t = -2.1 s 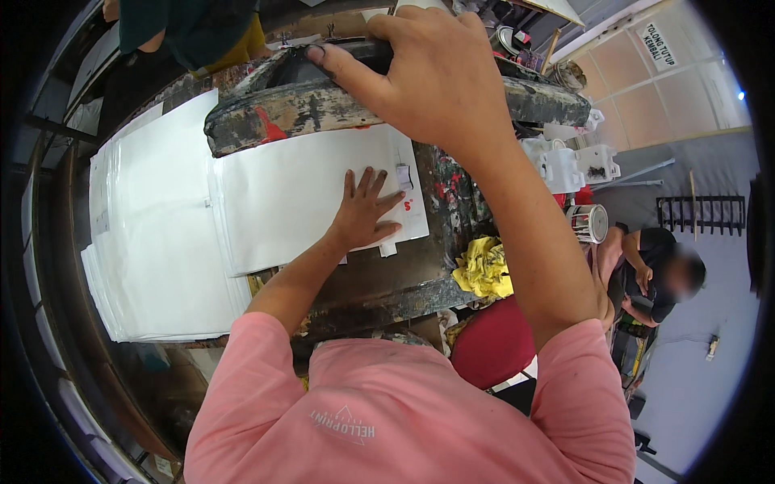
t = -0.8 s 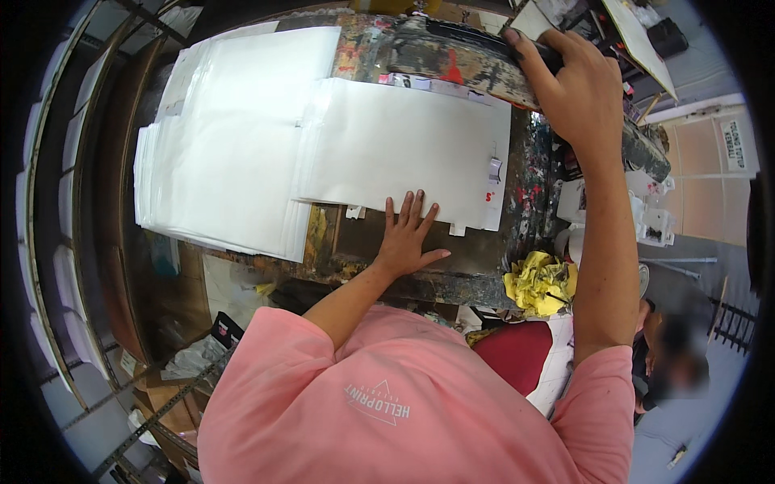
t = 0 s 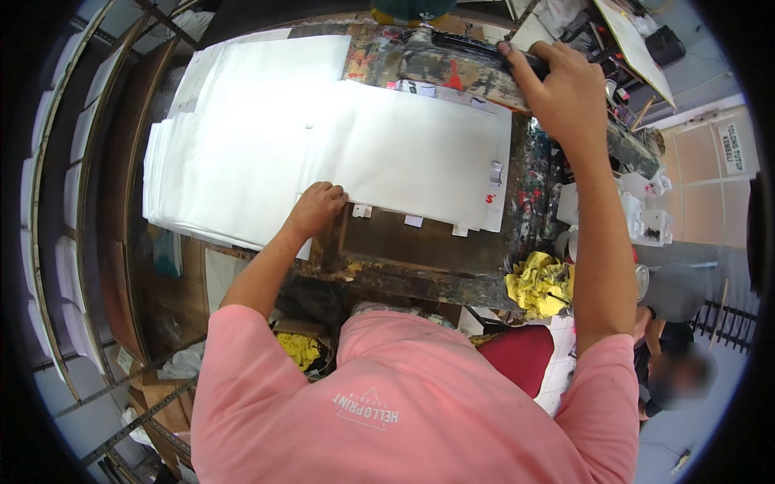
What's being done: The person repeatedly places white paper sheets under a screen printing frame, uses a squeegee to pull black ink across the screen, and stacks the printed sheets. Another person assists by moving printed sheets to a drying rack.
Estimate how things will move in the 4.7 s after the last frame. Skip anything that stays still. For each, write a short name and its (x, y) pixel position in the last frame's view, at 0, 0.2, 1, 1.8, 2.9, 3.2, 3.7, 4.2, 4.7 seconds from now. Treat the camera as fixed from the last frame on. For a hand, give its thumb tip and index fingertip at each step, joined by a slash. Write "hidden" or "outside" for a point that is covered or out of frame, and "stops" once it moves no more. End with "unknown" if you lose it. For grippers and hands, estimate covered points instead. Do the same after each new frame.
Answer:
ink-stained screen printing frame: (509, 80) (507, 85) (510, 87) (513, 88) (494, 132) (483, 139) (481, 139) (491, 133) (477, 142)
small black squeegee: (536, 63) (522, 63) (522, 65) (517, 64) (480, 174) (490, 79) (481, 86) (474, 195) (468, 176)
white sheet: (409, 155) (410, 153) (413, 158) (414, 163) (360, 139) stops
left hand: (334, 211)/(343, 198) (398, 228)/(395, 199) (449, 252)/(447, 203) (446, 253)/(452, 218) (372, 186)/(403, 201) (381, 208)/(406, 218) (375, 211)/(406, 218) (374, 189)/(407, 203) (377, 204)/(397, 230)
right hand: (504, 58)/(531, 48) (495, 62)/(526, 54) (495, 59)/(527, 53) (492, 60)/(525, 58) (483, 187)/(475, 168) (488, 88)/(478, 74) (480, 92)/(472, 82) (469, 204)/(465, 186) (465, 183)/(460, 164)

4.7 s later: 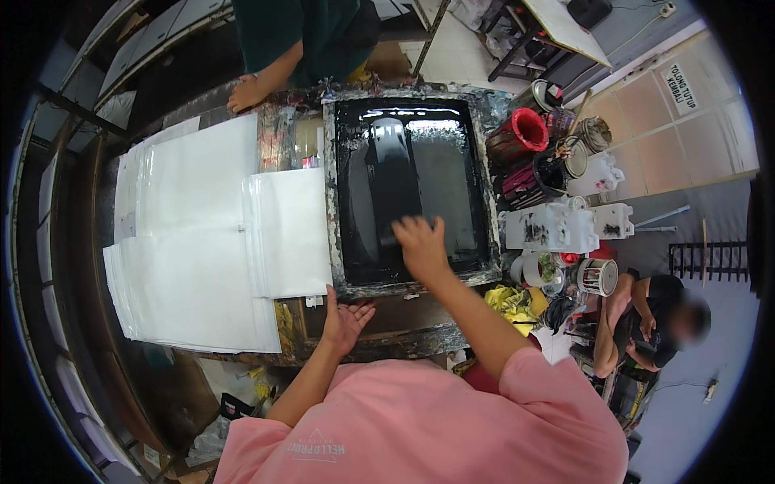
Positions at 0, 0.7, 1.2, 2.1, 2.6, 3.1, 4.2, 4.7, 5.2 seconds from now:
ink-stained screen printing frame: (409, 190) (426, 187) (424, 148) (440, 152) (416, 146) (414, 160) (411, 188) (448, 180) (420, 145)
small black squeegee: (407, 234) (431, 244) (441, 120) (422, 119) (430, 107) (448, 123) (402, 157) (418, 183) (451, 117)
white sheet: (291, 232) (291, 232) (349, 229) (243, 234) stops
white sheet: hidden hidden hidden (363, 223) (358, 226) (349, 239) (293, 230) (293, 230) (344, 236)
left hand: (326, 286)/(354, 296) (293, 289)/(352, 272) (336, 298)/(293, 272) (382, 278)/(380, 256) (390, 280)/(386, 256) (392, 268)/(368, 235) (314, 285)/(344, 288) (254, 273)/(324, 239) (347, 296)/(301, 273)
right hand: (406, 241)/(396, 224) (396, 262)/(423, 233) (402, 129)/(450, 106) (387, 134)/(432, 106) (388, 117)/(431, 86) (402, 137)/(446, 97) (403, 167)/(392, 157) (389, 204)/(427, 175) (404, 119)/(448, 103)

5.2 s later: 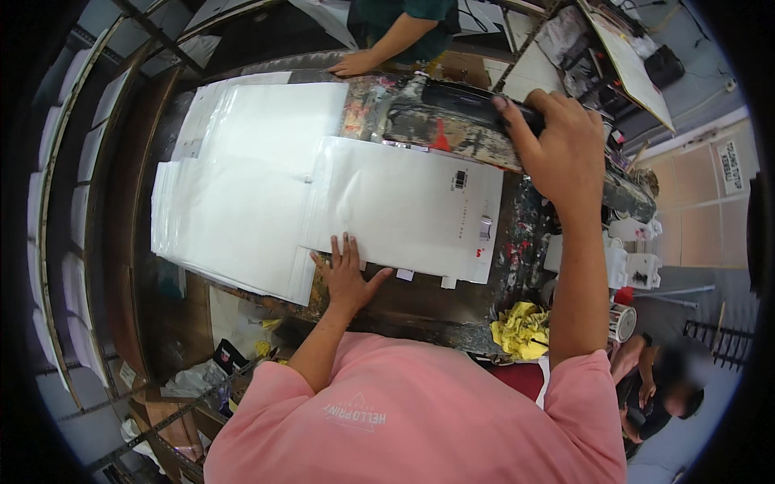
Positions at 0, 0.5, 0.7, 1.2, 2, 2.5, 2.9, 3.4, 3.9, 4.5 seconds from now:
ink-stained screen printing frame: (503, 133) (503, 153) (503, 152) (496, 149) (468, 186) (471, 184) (507, 171) (500, 146) (498, 158) (509, 145)
small black squeegee: (530, 117) (500, 121) (501, 127) (516, 120) (456, 247) (466, 205) (493, 172) (525, 131) (497, 140) (519, 118)
white sheet: (406, 208) (349, 202) (323, 28) (323, 28) (323, 28) (323, 28) (323, 28) (323, 28) (323, 28) hidden
white sheet: hidden (471, 240) (442, 223) (416, 215) (352, 196) (352, 196) (352, 196) (406, 211) (360, 208) (366, 18)
white sheet: hidden hidden hidden hidden hidden hidden hidden hidden (475, 250) (431, 214)
left hand: (387, 270)/(350, 236) (277, 206)/(251, 188) (410, 257)/(414, 232) (433, 266)/(431, 238) (361, 247)/(391, 261) (359, 248)/(386, 263) (326, 210)/(390, 198) (377, 270)/(343, 237) (303, 217)/(284, 195) (434, 264)/(430, 236)
right hand: (496, 107)/(529, 108) (474, 119)/(512, 117) (477, 123)/(514, 115) (483, 112)/(518, 111) (454, 255)/(448, 236) (461, 220)/(459, 200) (462, 183)/(498, 168) (489, 124)/(527, 122) (472, 139)/(510, 132) (488, 116)/(525, 110)

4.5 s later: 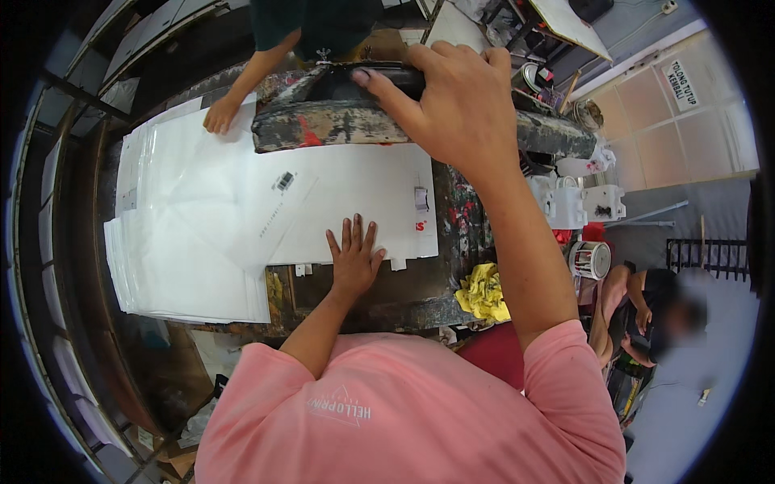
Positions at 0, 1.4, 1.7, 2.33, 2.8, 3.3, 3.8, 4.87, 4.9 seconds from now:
ink-stained screen printing frame: (400, 111) (402, 157) (396, 162) (399, 163) (407, 149) (383, 102) (382, 114) (403, 113) (405, 113)
small black squeegee: (403, 80) (396, 179) (408, 233) (392, 135) (400, 188) (425, 82) (398, 95) (402, 81) (400, 81)
white sheet: (357, 203) (274, 204) (274, 204) (274, 204) (274, 204) (325, 204) (321, 215) (217, 83) (217, 83)
left hand: (381, 250)/(371, 223) (251, 233)/(307, 210) (295, 247)/(336, 253) (302, 250)/(333, 260) (245, 235)/(310, 226) (292, 259)/(275, 245) (311, 246)/(279, 229) (377, 247)/(372, 224) (376, 246)/(372, 223)
right hand: (363, 89)/(412, 70) (377, 196)/(397, 154) (405, 248)/(397, 231) (391, 154)/(385, 137) (374, 198)/(404, 175) (384, 80)/(424, 71) (363, 96)/(406, 81) (362, 82)/(411, 71) (361, 84)/(410, 72)

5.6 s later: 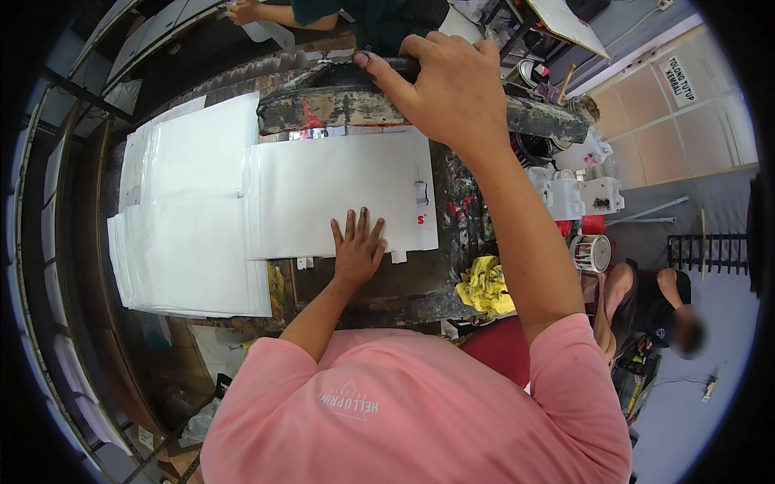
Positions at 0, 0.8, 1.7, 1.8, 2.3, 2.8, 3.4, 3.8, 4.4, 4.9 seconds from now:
ink-stained screen printing frame: (406, 99) (397, 154) (398, 154) (398, 153) (398, 162) (404, 157) (403, 100) (399, 82) (400, 97) (395, 94)
small black squeegee: (402, 67) (397, 178) (404, 216) (402, 226) (394, 181) (401, 211) (397, 72) (408, 52) (401, 67) (406, 67)
white sheet: (341, 196) (280, 197) (280, 197) (280, 197) (280, 197) (280, 197) (344, 197) (332, 193) (174, 66) (174, 66)
white sheet: hidden hidden hidden hidden hidden hidden hidden hidden (365, 190) (335, 194)
left hand: (383, 243)/(380, 219) (298, 243)/(333, 243) (302, 245)/(337, 243) (302, 243)/(334, 244) (311, 247)/(332, 263) (301, 249)/(336, 256) (318, 262)/(282, 236) (316, 219)/(288, 203) (370, 244)/(366, 217) (376, 234)/(357, 204)
right hand: (363, 69)/(409, 59) (402, 185)/(391, 167) (403, 228)/(393, 209) (400, 238)/(392, 220) (393, 186)/(385, 172) (394, 219)/(394, 199) (364, 74)/(411, 65) (370, 49)/(415, 50) (365, 69)/(411, 60) (366, 69)/(411, 64)

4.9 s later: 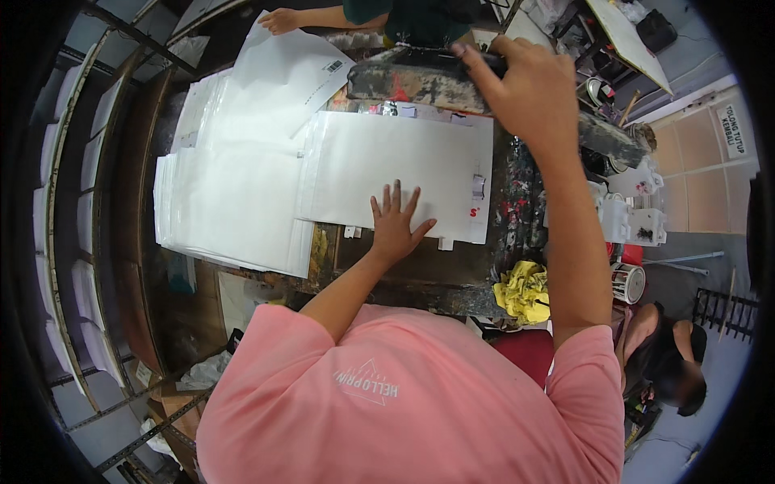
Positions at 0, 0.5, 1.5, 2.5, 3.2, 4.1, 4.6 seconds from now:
ink-stained screen printing frame: (478, 85) (463, 150) (475, 137) (485, 99) (482, 88) (478, 102) (476, 98)
small black squeegee: (492, 62) (461, 212) (465, 178) (482, 73) (499, 65) (484, 82) (492, 75)
white sheet: (397, 173) (341, 166) (341, 166) (401, 173) (243, 44) stops
left hand: (430, 219)/(417, 187) (353, 209)/(386, 222) (322, 194)/(378, 195) (341, 174)/(314, 156) (432, 226)/(428, 200) (438, 226)/(438, 201) (441, 222)/(430, 187)
right hand: (457, 57)/(495, 61) (457, 223)/(450, 203) (440, 189)/(467, 166) (450, 69)/(491, 67) (460, 60)/(494, 50) (453, 78)/(491, 73) (457, 69)/(495, 66)

